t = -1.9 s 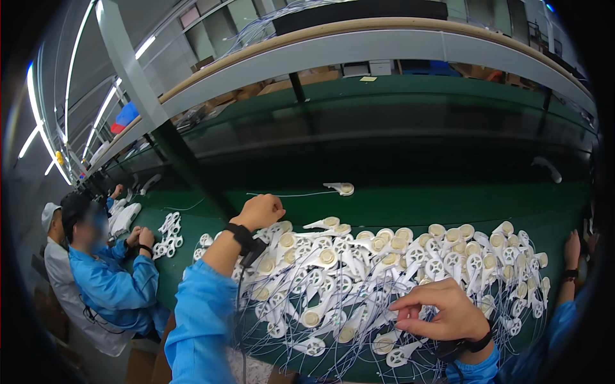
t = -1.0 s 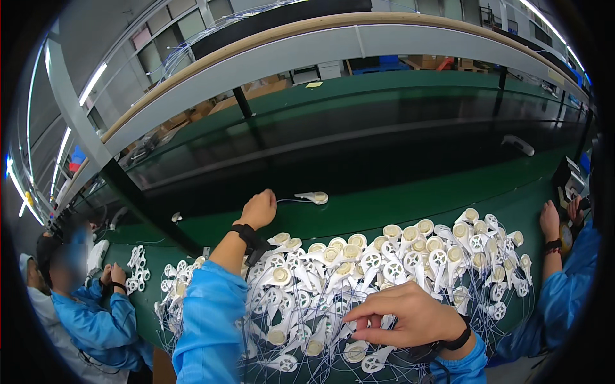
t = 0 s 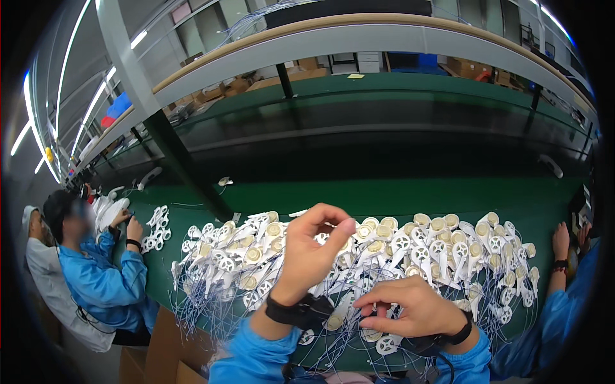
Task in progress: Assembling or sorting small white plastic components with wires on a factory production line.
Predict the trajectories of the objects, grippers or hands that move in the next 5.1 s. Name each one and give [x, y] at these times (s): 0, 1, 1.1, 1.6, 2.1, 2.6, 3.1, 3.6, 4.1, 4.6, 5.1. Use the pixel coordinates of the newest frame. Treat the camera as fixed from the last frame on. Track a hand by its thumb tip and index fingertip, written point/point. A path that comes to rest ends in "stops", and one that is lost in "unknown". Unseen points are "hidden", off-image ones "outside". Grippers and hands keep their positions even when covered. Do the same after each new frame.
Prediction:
left hand: [351, 224]/[349, 223] [354, 220]/[358, 217] [353, 219]/[356, 215] [343, 218]/[348, 215] [338, 218]/[343, 214] [260, 285]/[274, 247] [287, 321]/[274, 274] [335, 328]/[309, 294] [291, 376]/[269, 316] [213, 364]/[238, 341] [180, 356]/[195, 332]
right hand: [364, 325]/[358, 305] [347, 301]/[357, 282] [347, 302]/[357, 282] [346, 305]/[354, 281] [334, 325]/[343, 295] [347, 355]/[346, 351] [353, 359]/[353, 361] [341, 366]/[331, 362] [343, 362]/[339, 360] [346, 371]/[331, 367] [344, 375]/[338, 371]

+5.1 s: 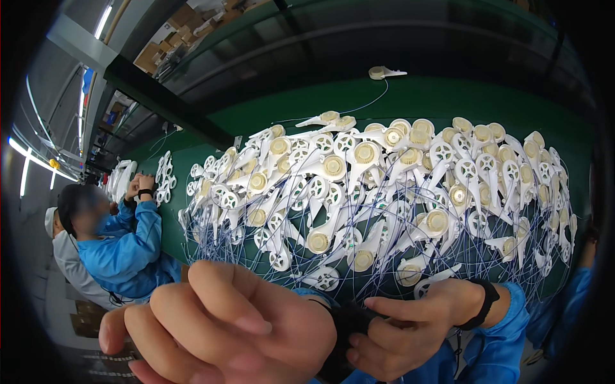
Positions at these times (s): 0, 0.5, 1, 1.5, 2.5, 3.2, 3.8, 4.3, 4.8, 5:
white wired speaker piece with beige disc: [382, 72] [382, 72] [382, 72] [382, 72] [382, 72] [493, 76] [368, 98] hidden hidden hidden
left hand: [131, 371]/[107, 360] [139, 359]/[134, 336] [130, 322]/[123, 318] [146, 317]/[135, 277] [350, 183]/[346, 165] [361, 192]/[359, 178] [353, 184]/[352, 176] [363, 190]/[360, 184] [370, 206]/[365, 192] [368, 204]/[364, 192]
right hand: [375, 353]/[367, 348] [378, 352]/[369, 345] [382, 348]/[370, 348] [376, 349]/[359, 346] [393, 243]/[395, 221] [430, 115]/[424, 105] [425, 95]/[424, 91] [348, 361]/[335, 356] [350, 372]/[337, 364] [342, 308]/[335, 296]

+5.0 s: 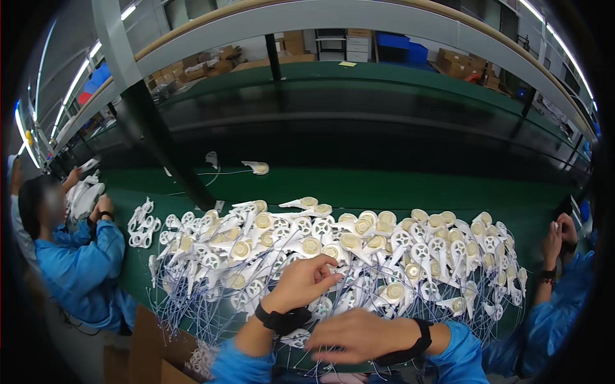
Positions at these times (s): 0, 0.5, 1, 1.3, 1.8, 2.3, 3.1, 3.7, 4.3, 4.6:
left hand: [337, 278]/[333, 268] [344, 277]/[338, 267] stops
right hand: [321, 358]/[314, 349] [323, 325]/[323, 316] [326, 318]/[326, 310] stops

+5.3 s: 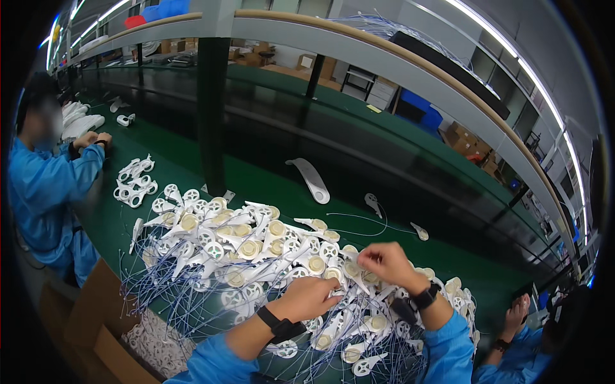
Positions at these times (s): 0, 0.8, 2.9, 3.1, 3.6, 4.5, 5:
white wired speaker piece with beige disc: [420, 231] [429, 239] hidden hidden hidden hidden hidden
white wired speaker piece with spoked back: [373, 204] [389, 209] hidden hidden hidden hidden hidden
long curved white plastic shell: [311, 180] [311, 180] [311, 180] [311, 180] [400, 209] [331, 275] [318, 265]
left hand: [339, 299]/[335, 289] [343, 301]/[337, 293] [329, 300]/[325, 290] [337, 302]/[334, 292] [344, 300]/[342, 290] [325, 273]/[342, 275] [315, 261]/[328, 267]
right hand: [359, 264]/[359, 260] [388, 231]/[387, 229] [444, 326]/[445, 317] [419, 266]/[423, 262] [410, 238]/[414, 237] [390, 275]/[390, 258] [387, 274]/[387, 264]

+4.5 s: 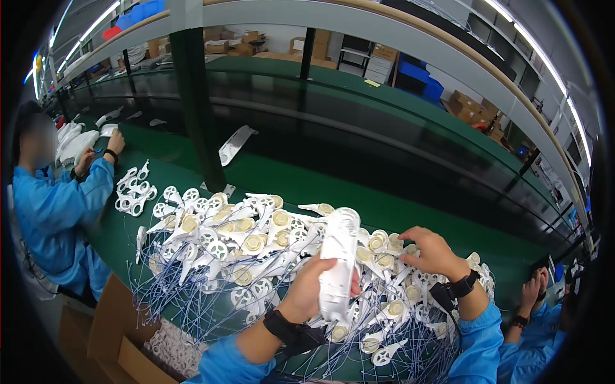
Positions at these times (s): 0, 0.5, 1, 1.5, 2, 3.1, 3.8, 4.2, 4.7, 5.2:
long curved white plastic shell: [338, 263] [329, 252] [339, 252] [375, 266] [378, 269] [389, 278] [368, 298] [361, 303] [356, 304] [348, 309]
white wired speaker piece with beige disc: hidden [400, 243] [482, 267] [408, 266] [397, 262] [395, 272] [360, 297] [355, 301] [351, 301] [345, 306]
left hand: [333, 261]/[351, 260] [322, 249]/[337, 254] [330, 255]/[338, 250] [350, 290]/[359, 272] [360, 295]/[359, 281] [364, 306]/[362, 292] [359, 317]/[354, 297] [355, 320]/[350, 303] [352, 322]/[350, 300] [351, 325]/[349, 303]
right hand: [403, 256]/[402, 238] [400, 255]/[399, 244] [467, 264]/[462, 246] [395, 272]/[395, 255] [387, 273]/[390, 253] [377, 283]/[379, 262] [354, 312]/[357, 286] [355, 318]/[355, 290] [359, 311]/[357, 285] [357, 313]/[355, 291]

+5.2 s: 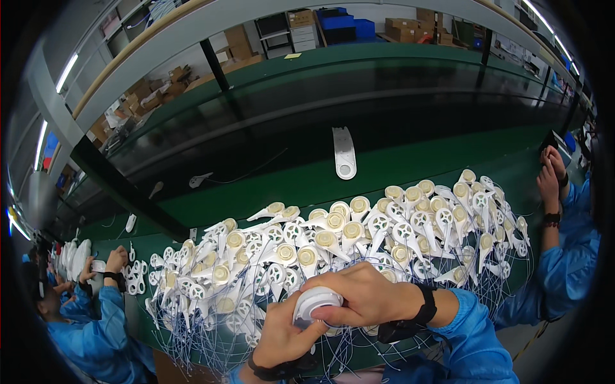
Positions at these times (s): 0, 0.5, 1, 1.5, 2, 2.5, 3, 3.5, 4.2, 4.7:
long curved white plastic shell: [314, 308] [307, 276] [444, 122] [442, 131] stops
white wired speaker piece with beige disc: [321, 302] [336, 235] [457, 129] [451, 146] stops
long curved white plastic shell: [344, 153] [344, 153] [344, 153] [369, 139] [191, 145] [261, 268] [222, 264] [235, 267] [274, 264] [285, 261]
white wired speaker piece with spoked back: [199, 180] [199, 180] [199, 180] [199, 180] [199, 180] [199, 180] [228, 165] [180, 178] [136, 306] [163, 289]
left hand: [328, 322]/[321, 299] [306, 331]/[279, 253] [319, 307]/[294, 257] [320, 295]/[308, 264] [282, 270]/[307, 256] [295, 268]/[319, 258] [290, 265]/[306, 254] [273, 261]/[285, 250] [308, 283]/[306, 253] [316, 278]/[310, 260]
right hand: [314, 315]/[306, 291] [356, 221]/[349, 221] [464, 124]/[457, 129] [402, 151]/[416, 152] [362, 145]/[362, 151] [275, 179]/[275, 179] [287, 166]/[276, 149] [314, 124]/[316, 137] [324, 250]/[319, 223] [319, 249]/[317, 229]

